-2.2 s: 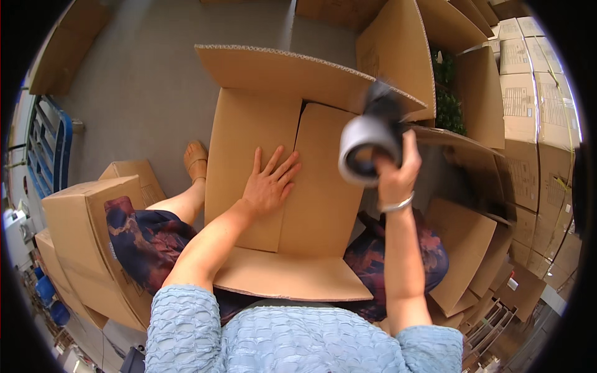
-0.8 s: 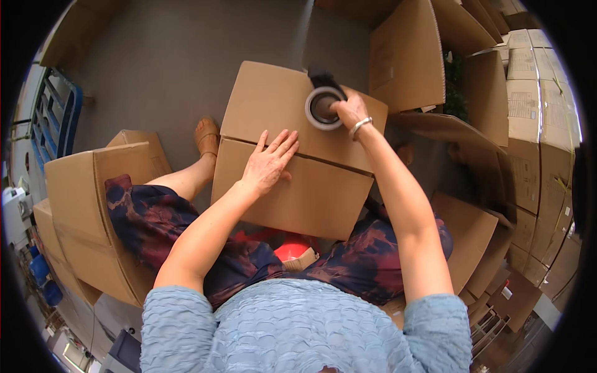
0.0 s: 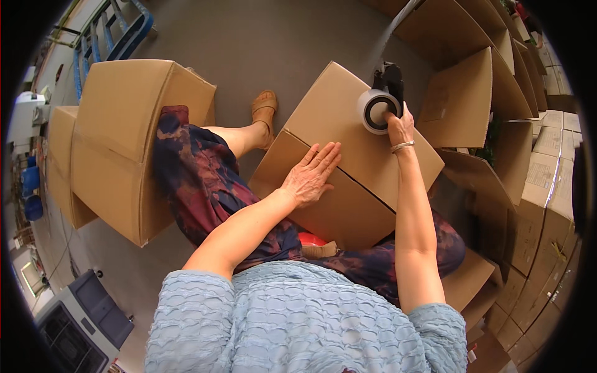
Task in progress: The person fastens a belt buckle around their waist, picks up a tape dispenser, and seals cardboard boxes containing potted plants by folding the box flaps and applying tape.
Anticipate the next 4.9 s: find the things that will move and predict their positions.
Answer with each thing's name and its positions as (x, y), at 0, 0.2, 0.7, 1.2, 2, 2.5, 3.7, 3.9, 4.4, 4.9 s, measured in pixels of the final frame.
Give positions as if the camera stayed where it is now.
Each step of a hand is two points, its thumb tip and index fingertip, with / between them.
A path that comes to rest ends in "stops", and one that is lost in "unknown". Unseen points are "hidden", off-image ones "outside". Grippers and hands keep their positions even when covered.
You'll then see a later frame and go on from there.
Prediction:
black tape dispenser with tape roll: (382, 103) (387, 105) (389, 104) (285, 103) (311, 113) (350, 142) (358, 161) (385, 187) (391, 197) (405, 228)
brown cardboard box: (340, 168) (346, 164) (342, 157) (332, 155) (333, 151) (337, 146) (349, 154) (350, 155) (354, 161) (354, 158)
right hand: (386, 111)/(389, 102) (391, 114)/(395, 106) (392, 110)/(393, 104) (282, 100)/(283, 90) (319, 118)/(324, 111) (361, 163)/(354, 136) (366, 185)/(356, 154) (395, 212)/(385, 182) (403, 218)/(391, 194) (411, 246)/(408, 225)

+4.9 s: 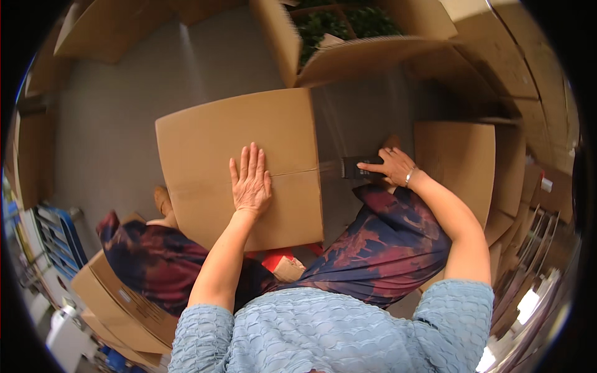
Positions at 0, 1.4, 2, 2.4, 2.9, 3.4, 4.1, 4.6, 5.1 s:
black tape dispenser with tape roll: (362, 168) (347, 132) (269, 91) (229, 60) (288, 151) (301, 149) (330, 144) (322, 145) (310, 152)
brown cardboard box: (243, 173) (195, 171) (184, 161) (188, 159) (190, 160) (203, 151) (200, 143) (207, 135) (205, 137)
left hand: (267, 173)/(261, 150) (264, 152)/(255, 151) (228, 134)/(216, 111) (226, 140)/(213, 120) (222, 138)/(209, 118) (286, 183)/(292, 171) (291, 202)/(293, 192) (216, 58)/(213, 48) (213, 54)/(212, 56)
right hand: (386, 176)/(359, 165) (354, 145)/(344, 126) (262, 83)/(262, 64) (221, 59)/(224, 42) (290, 162)/(288, 134) (327, 228)/(327, 211) (335, 169)/(335, 132) (331, 177)/(326, 133) (319, 185)/(311, 141)

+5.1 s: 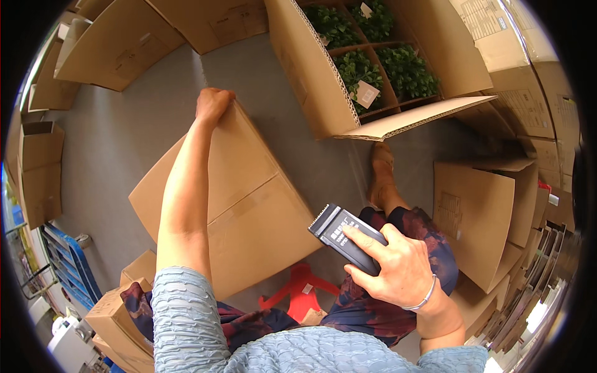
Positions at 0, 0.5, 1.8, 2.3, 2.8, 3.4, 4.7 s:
black tape dispenser with tape roll: (349, 239) (350, 242) (361, 234) (331, 253) (273, 295) (259, 294) (198, 259)
brown cardboard box: (231, 203) (235, 202) (222, 202) (216, 194) (214, 215) (212, 211) (193, 220)
left hand: (231, 95)/(229, 96) (220, 82)/(218, 80) (322, 223)/(327, 214) (199, 242)/(174, 250) (229, 256)/(256, 257) (175, 233)/(174, 229) (142, 208)/(134, 208)
right hand: (356, 269)/(351, 230) (359, 273)/(356, 233) (364, 262)/(365, 225) (338, 275)/(333, 241) (293, 304)/(271, 293) (279, 304)/(254, 295) (211, 275)/(193, 252)

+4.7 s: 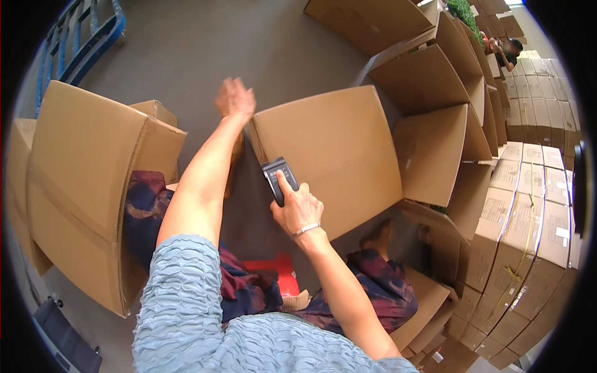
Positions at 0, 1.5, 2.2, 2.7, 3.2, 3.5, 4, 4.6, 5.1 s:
black tape dispenser with tape roll: (281, 182) (320, 280) (360, 272) (390, 252) (385, 260) (381, 262) (398, 254) (399, 245) (418, 259)
brown cardboard box: (328, 159) (336, 169) (328, 165) (334, 165) (327, 159) (329, 160) (334, 158) (294, 86) (221, 26)
left hand: (251, 90)/(240, 80) (275, 108)/(266, 93) (266, 95)/(252, 84) (302, 206)/(268, 190) (282, 237)/(280, 235) (279, 208)/(277, 207) (350, 231)/(371, 215) (312, 133)/(339, 125) (382, 167)/(408, 147)
right hand: (276, 204)/(282, 173) (317, 303)/(323, 276) (363, 278)/(368, 260) (392, 260)/(403, 240) (387, 265)/(399, 246) (384, 268)/(393, 249) (399, 260)/(413, 244) (397, 255)/(413, 237) (410, 267)/(424, 256)

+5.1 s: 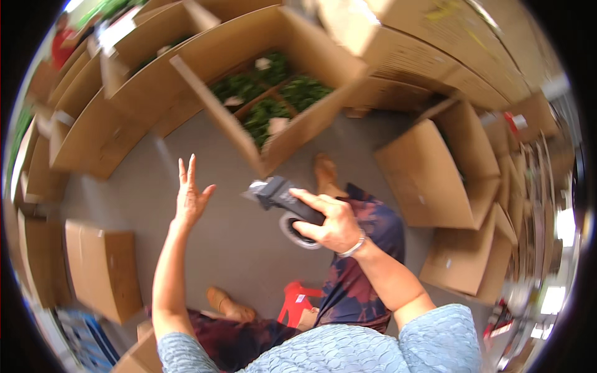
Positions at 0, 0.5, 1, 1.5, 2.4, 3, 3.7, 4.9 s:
black tape dispenser with tape roll: (294, 213) (336, 186) (399, 170) (337, 168) (256, 219) (264, 230) (265, 230) (238, 200)
brown cardboard box: (269, 98) (263, 91) (249, 175) (236, 252) (240, 227) (243, 230) (245, 234) (250, 242)
left hand: (211, 188)/(192, 156) (241, 148)/(233, 143) (208, 283)/(199, 271) (146, 314)/(138, 299) (246, 247)/(225, 229) (247, 246)/(230, 224) (253, 249)/(238, 226) (257, 246)/(244, 231)
right hand: (299, 227)/(296, 198) (340, 197)/(342, 164) (419, 175)/(410, 171) (349, 169)/(335, 161) (264, 227)/(262, 205) (270, 236)/(266, 216) (270, 236)/(266, 215) (241, 200)/(235, 189)

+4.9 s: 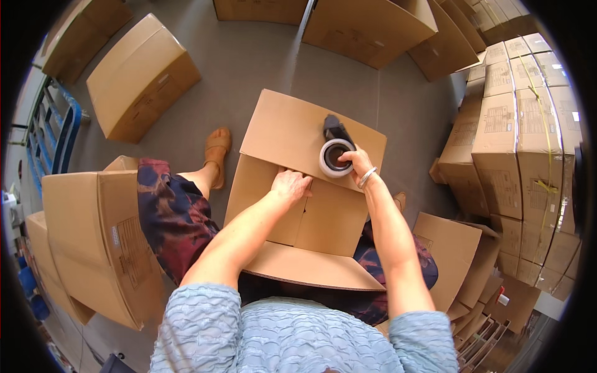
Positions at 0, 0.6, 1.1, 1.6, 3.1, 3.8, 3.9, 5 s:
black tape dispenser with tape roll: (337, 150) (337, 145) (321, 105) (325, 131) (239, 152) (257, 171) (280, 180) (301, 191)
brown cardboard box: (303, 186) (307, 180) (308, 180) (312, 204) (297, 192) (300, 187) stops
left hand: (308, 194)/(309, 175) (300, 206)/(317, 179) (304, 200)/(311, 173) (295, 227)/(305, 202) (321, 209)/(324, 183) (324, 213)/(327, 193) (324, 214)/(328, 192) (321, 231)/(329, 226)
right hand: (341, 153)/(341, 140) (341, 153)/(339, 147) (329, 108)/(334, 101) (336, 141)/(338, 125) (231, 148)/(233, 140) (263, 182)/(258, 161) (293, 196)/(282, 170) (315, 207)/(301, 187)

